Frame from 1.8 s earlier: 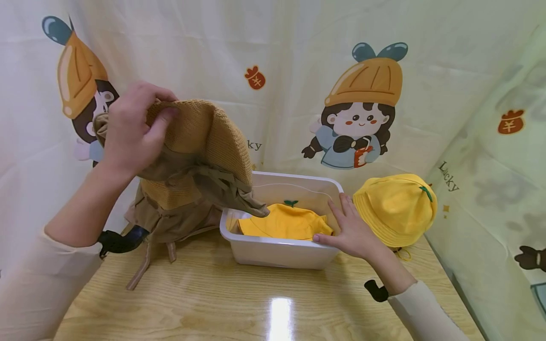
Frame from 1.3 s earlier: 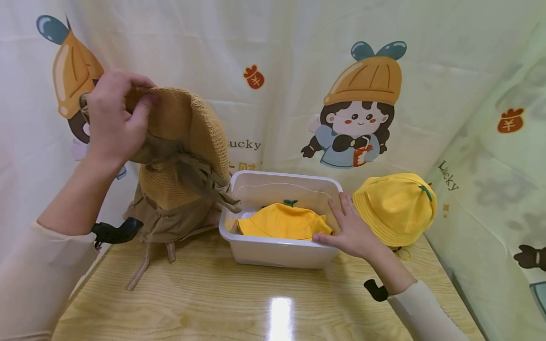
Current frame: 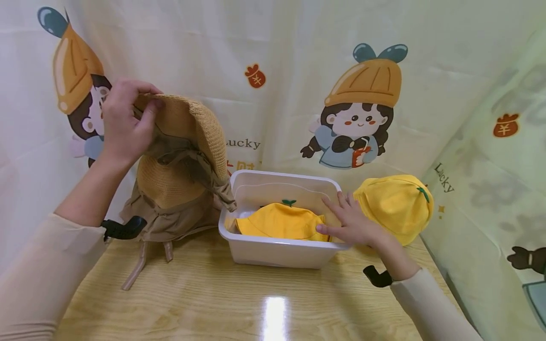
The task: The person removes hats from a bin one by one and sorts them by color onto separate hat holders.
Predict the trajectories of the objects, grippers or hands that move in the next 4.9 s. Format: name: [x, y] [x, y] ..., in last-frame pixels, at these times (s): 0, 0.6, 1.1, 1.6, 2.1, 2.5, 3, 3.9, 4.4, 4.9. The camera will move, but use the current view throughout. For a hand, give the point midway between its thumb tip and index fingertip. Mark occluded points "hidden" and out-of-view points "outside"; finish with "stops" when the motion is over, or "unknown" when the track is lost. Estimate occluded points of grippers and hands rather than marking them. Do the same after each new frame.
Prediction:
tan straw hat with brown fabric brim: [185, 140] [187, 144] [188, 149] [187, 149] [187, 147] [192, 149] [198, 154] [201, 164] [203, 161] [191, 162]
left hand: [152, 92] [155, 95] [161, 99] [165, 97] [165, 101] [192, 134] [201, 130] [206, 125] [184, 118] [162, 112]
right hand: [319, 212] [255, 162] [224, 122] [212, 126] [214, 127] [215, 125] [215, 125] [214, 133] [223, 129] [225, 128]

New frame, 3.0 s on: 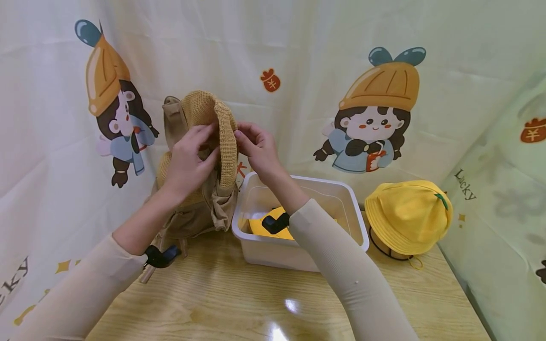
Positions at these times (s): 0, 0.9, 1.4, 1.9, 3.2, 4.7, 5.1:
tan straw hat with brown fabric brim: [213, 156] [215, 166] [218, 163] [207, 163] [190, 160] [190, 175] [190, 176]
left hand: [217, 133] [221, 128] [201, 122] [181, 116] [153, 105] [156, 131] [157, 134]
right hand: [230, 128] [228, 135] [238, 132] [239, 131] [223, 127] [217, 147] [215, 150]

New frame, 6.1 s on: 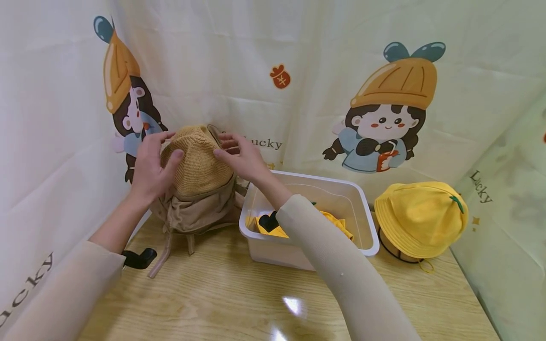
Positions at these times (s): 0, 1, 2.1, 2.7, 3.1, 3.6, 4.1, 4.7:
left hand: [176, 141] [192, 159] [192, 157] [190, 164] [182, 162] [183, 169] [181, 158] [185, 158]
right hand: [212, 143] [185, 141] [194, 127] [201, 134] [197, 126] [186, 135] [202, 137] [204, 146]

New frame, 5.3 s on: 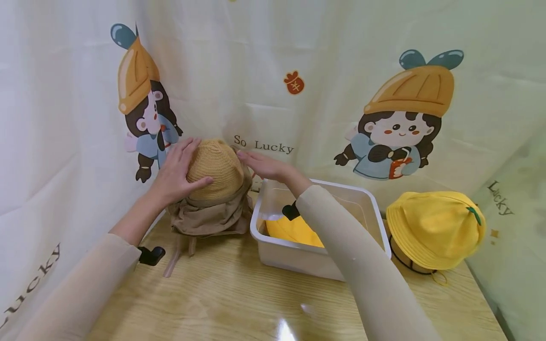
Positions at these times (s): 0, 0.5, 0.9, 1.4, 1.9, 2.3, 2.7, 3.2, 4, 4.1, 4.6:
yellow bucket hat with green sprout: [299, 233] [299, 233] [299, 233] [299, 233] [299, 233] [299, 233] [318, 231] [314, 230] [321, 209] [321, 207] [333, 197]
left hand: [205, 159] [249, 190] [275, 224] [292, 233] [295, 233] stops
right hand: [236, 151] [269, 160] [287, 186] [302, 208] [310, 217] [311, 223] [312, 225] [307, 220] [323, 195] [324, 192] [339, 174]

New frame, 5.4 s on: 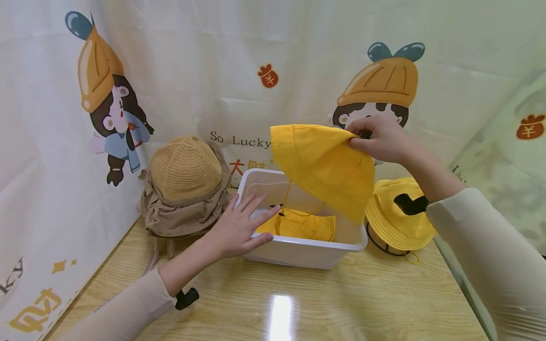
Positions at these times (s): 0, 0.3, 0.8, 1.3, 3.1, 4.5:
yellow bucket hat with green sprout: [329, 166] [348, 168] [377, 165] [422, 166] hidden [429, 179]
right hand: [350, 141] [362, 137] [397, 134] [445, 129] unknown

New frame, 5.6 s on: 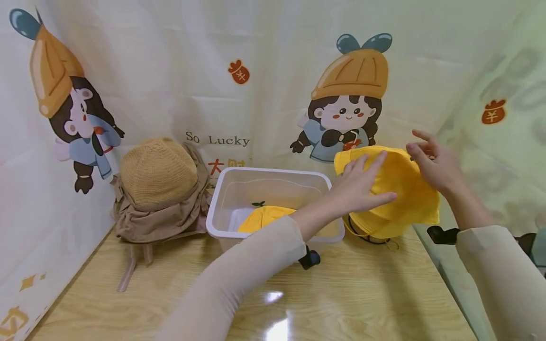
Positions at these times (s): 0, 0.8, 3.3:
yellow bucket hat with green sprout: [392, 185] [388, 187] [385, 201]
left hand: [394, 173] [401, 184] [363, 224]

